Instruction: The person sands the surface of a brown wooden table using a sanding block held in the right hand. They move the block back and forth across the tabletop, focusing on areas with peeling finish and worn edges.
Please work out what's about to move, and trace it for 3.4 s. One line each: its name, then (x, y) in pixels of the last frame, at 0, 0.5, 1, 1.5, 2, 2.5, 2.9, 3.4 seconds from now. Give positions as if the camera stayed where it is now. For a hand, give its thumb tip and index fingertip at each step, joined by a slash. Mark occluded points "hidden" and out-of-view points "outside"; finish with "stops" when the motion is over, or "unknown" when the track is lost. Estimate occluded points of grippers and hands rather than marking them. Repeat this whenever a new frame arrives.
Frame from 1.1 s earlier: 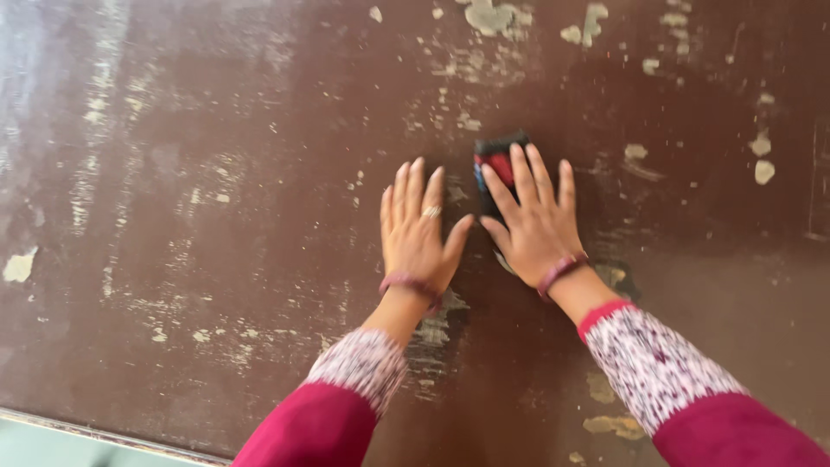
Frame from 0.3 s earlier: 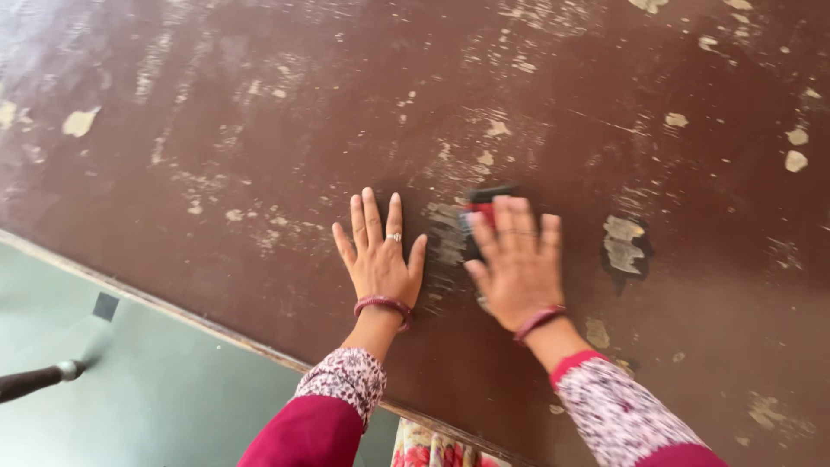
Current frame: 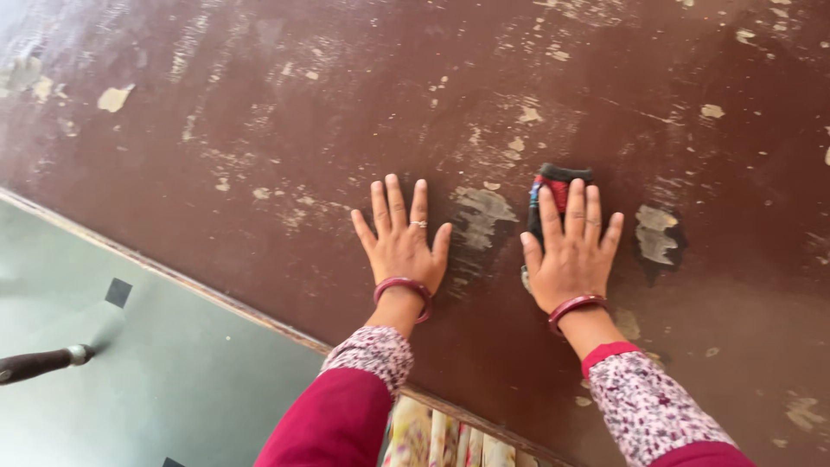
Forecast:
black and red sanding block: (559, 224) (516, 277) (478, 324) (473, 361) (456, 373) (459, 375) (518, 338) (531, 349)
left hand: (448, 226)/(419, 182) (439, 303)/(424, 241) (439, 304)/(420, 248) (423, 317)/(408, 274) (432, 331)/(410, 289) (437, 335)/(412, 294) (481, 313)/(462, 269) (529, 295)/(538, 253)
right hand: (525, 236)/(547, 189) (482, 281)/(520, 242) (456, 308)/(486, 275) (453, 331)/(481, 308) (444, 348)/(465, 333) (455, 345)/(466, 329) (505, 312)/(521, 295) (540, 304)/(550, 270)

